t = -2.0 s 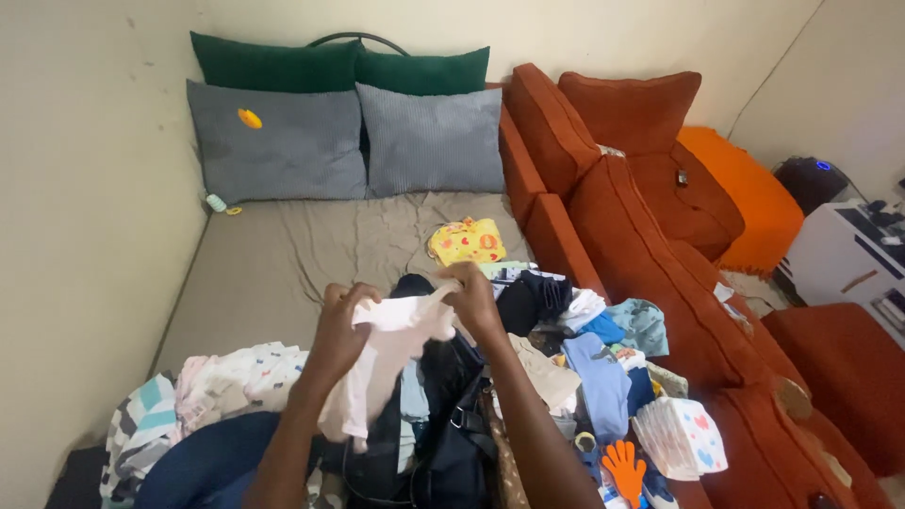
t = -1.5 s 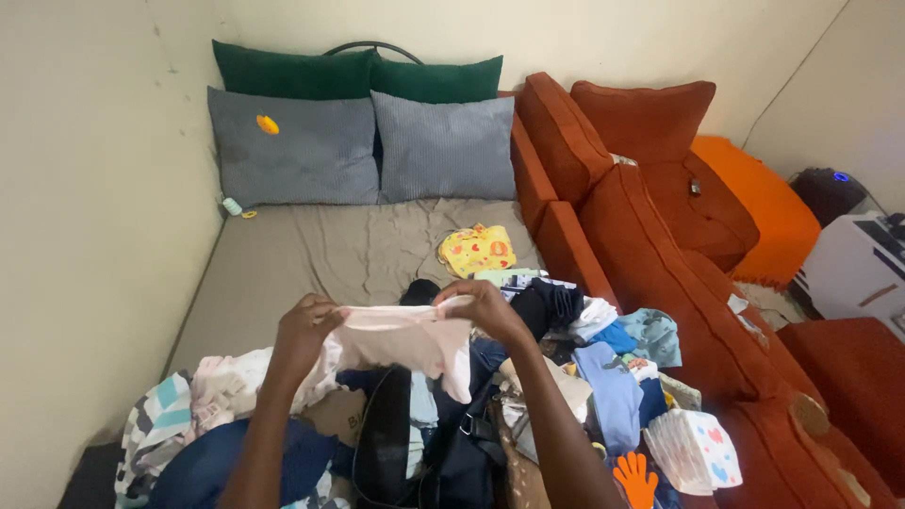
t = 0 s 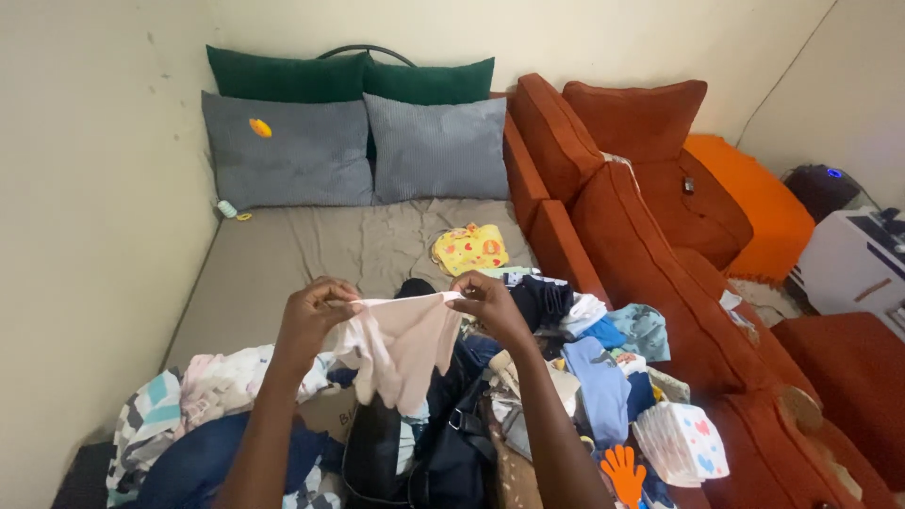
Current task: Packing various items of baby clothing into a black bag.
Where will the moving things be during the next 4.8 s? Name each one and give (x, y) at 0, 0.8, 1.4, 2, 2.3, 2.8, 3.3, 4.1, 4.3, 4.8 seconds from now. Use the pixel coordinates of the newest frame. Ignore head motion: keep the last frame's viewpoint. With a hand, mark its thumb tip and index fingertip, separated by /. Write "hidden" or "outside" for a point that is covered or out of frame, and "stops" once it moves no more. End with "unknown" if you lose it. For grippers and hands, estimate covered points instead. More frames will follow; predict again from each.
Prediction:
pale pink baby pants: (399, 342) (413, 326) (407, 359) (417, 377) (424, 381) (411, 409) hidden hidden hidden hidden
blue baby jeans: (215, 461) (215, 461) (215, 461) (215, 461) (215, 461) (215, 461) (215, 461) (215, 461) (215, 461) (240, 498)
black bag: (428, 441) (428, 441) (428, 441) (428, 441) (428, 441) (436, 290) (434, 289) (405, 298) (370, 301) (409, 505)
left hand: (358, 312)/(355, 307) (394, 295)/(402, 290) (408, 310)/(413, 310) (422, 383)/(424, 372) (408, 371)/(418, 362) (427, 334)/(436, 332) (442, 318)/(452, 316) (412, 332)/(413, 317) (370, 335)/(368, 324) (207, 426)/(202, 412)
right hand: (450, 304)/(455, 297) (407, 314)/(413, 298) (401, 374)/(402, 335) (441, 365)/(405, 374) (421, 380)/(409, 387) (411, 393)/(403, 403) (429, 411)/(436, 394) (404, 355)/(409, 349) (342, 374)/(351, 366) (257, 468)/(269, 437)

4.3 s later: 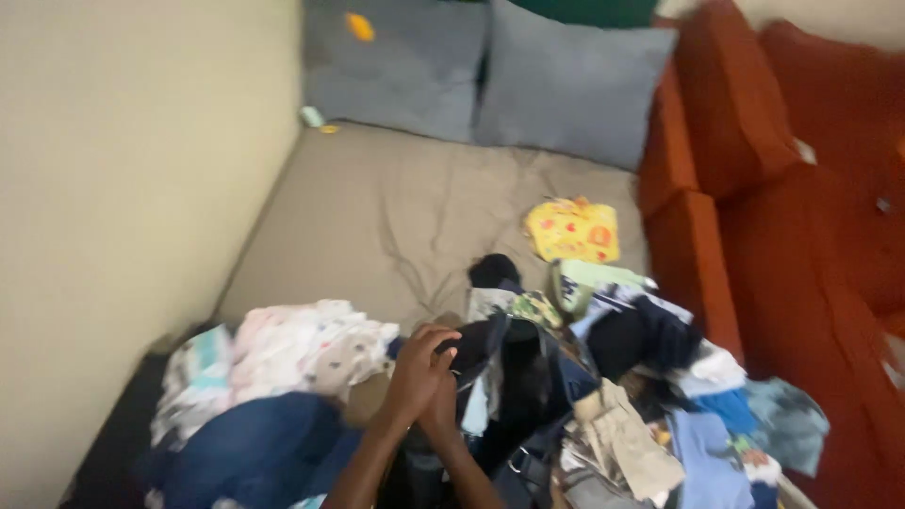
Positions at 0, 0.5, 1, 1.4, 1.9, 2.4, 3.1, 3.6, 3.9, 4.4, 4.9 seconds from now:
blue baby jeans: (254, 450) (284, 462) (276, 433) (307, 379) (427, 343) (501, 398) (480, 448) (481, 402) (507, 428) (497, 453) (492, 404)
black bag: (495, 403) outside stops
left hand: (453, 354)/(454, 338) (254, 418)/(253, 398) (273, 400)/(258, 405) (229, 385)/(242, 351) (343, 361)/(356, 322) (427, 395)/(446, 346) (501, 434)/(499, 458) (469, 453)/(498, 406) outside/(476, 463) outside/(526, 451) (489, 459)/(481, 391)
right hand: (408, 375)/(419, 365) (301, 462)/(318, 426) (290, 440)/(308, 391) (363, 375)/(351, 354) (494, 348)/(493, 311) (616, 457)/(645, 388) outside (551, 458)/(573, 420) (587, 381)/(606, 353) (542, 418)/(521, 410) (506, 487)/(530, 407)

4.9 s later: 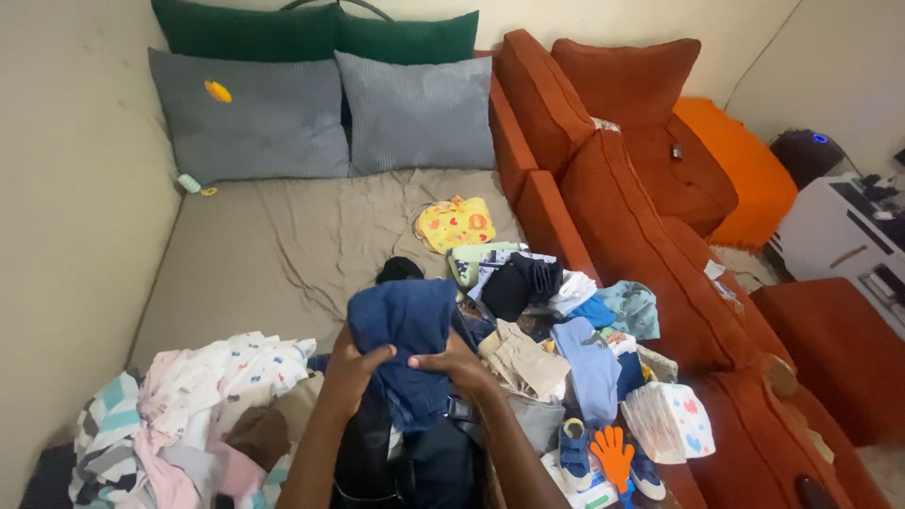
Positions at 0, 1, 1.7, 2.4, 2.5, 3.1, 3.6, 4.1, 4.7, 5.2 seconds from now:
blue baby jeans: (406, 344) (412, 359) (415, 445) (412, 455) (421, 430) hidden hidden hidden hidden hidden
striped baby sleepsuit: (109, 424) (109, 424) (109, 424) (109, 424) (109, 424) (109, 424) (128, 452) (6, 492) outside outside
black bag: (413, 450) (400, 419) (406, 385) (414, 398) (418, 386) (408, 397) stops
left hand: (396, 353)/(381, 311) (441, 491)/(443, 482) (413, 498)/(430, 467) outside outside/(417, 507) (349, 470)/(360, 431) (172, 421)/(145, 403) outside outside unknown
right hand: (411, 364)/(422, 316) (427, 373)/(423, 358) (429, 463)/(425, 462) (427, 451)/(426, 447) (428, 447)/(426, 444) (383, 412)/(391, 401) (260, 406)/(256, 396) (159, 425)/(153, 424) (175, 507)/(148, 462) outside/(174, 481)

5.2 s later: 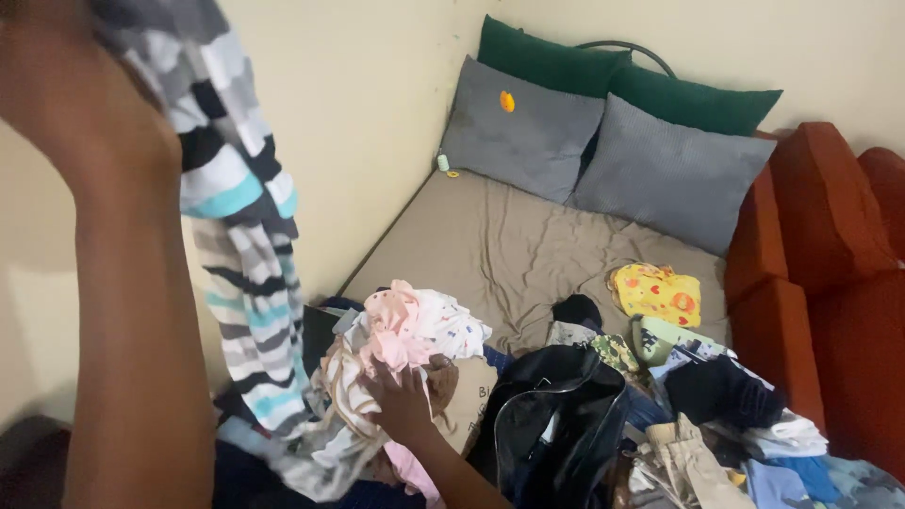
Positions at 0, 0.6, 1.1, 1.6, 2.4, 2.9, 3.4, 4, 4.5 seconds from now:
striped baby sleepsuit: (240, 212) (410, 165) (588, 244) (656, 248) (687, 266) (711, 246) (656, 257) (637, 271) (549, 348)
left hand: outside/(75, 28) (428, 44)/outside (658, 168)/(714, 117) (726, 74)/(781, 9) (842, 135)/(815, 155) (829, 222)/(811, 141) (833, 186)/(816, 188) (770, 138)/(760, 157) (608, 236)/(595, 235)
right hand: (365, 419)/(362, 375) (526, 188)/(523, 151) (731, 195)/(694, 199) outside (852, 166)/(812, 177) outside (812, 254)/(799, 234) (732, 294)/(680, 276) (621, 438)/(597, 378)

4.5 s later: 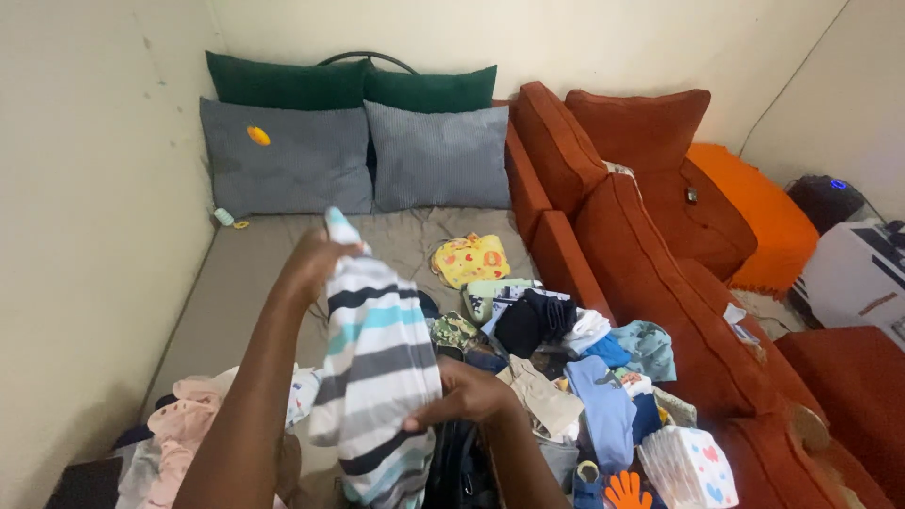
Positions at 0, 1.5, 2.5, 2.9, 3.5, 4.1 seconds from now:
striped baby sleepsuit: (378, 361) (383, 346) (427, 381) (437, 406) (396, 461) (409, 422)
black bag: (455, 464) (455, 464) (455, 464) (418, 432) (423, 390) (422, 381)
left hand: (361, 245)/(355, 247) (390, 358)/(392, 327) (422, 408)/(408, 398) (382, 463)/(381, 443) (365, 445)/(367, 390) (375, 436)/(384, 392)
right hand: (413, 423)/(385, 379) (452, 301)/(446, 334) (439, 384)/(425, 392) (447, 413)/(434, 409) (408, 460)/(406, 451) (375, 464)/(382, 429)

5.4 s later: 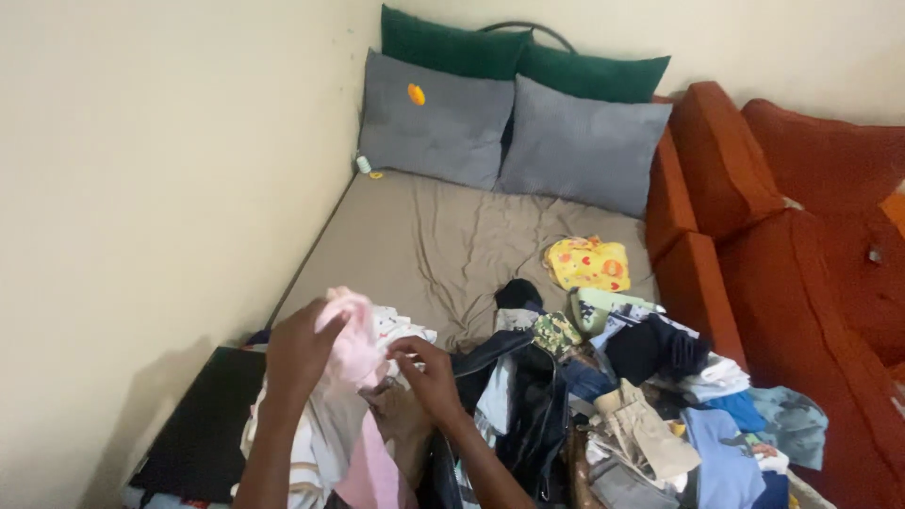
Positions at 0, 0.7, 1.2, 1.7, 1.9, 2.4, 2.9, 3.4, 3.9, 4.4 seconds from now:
pink baby romper with snaps: (351, 339) (507, 329) (534, 332) (533, 371) (537, 383) (496, 380) (544, 383) (548, 374) (559, 365) (533, 371)
left hand: (346, 318)/(330, 306) (468, 243)/(489, 239) (545, 320)/(555, 273) (514, 296)/(519, 304) (561, 346)/(555, 339) (539, 310)/(534, 335) (547, 367)/(531, 339) (531, 316)/(523, 311) (524, 331)/(518, 340) (512, 298)/(522, 293)
right hand: (399, 356)/(395, 348) (561, 304)/(546, 302) (598, 312)/(579, 293) (606, 307)/(604, 298) (602, 308)/(599, 302) (568, 350)/(567, 338) (596, 321)/(592, 312) (684, 316)/(675, 313) (713, 339)/(705, 344) (663, 323)/(658, 319)

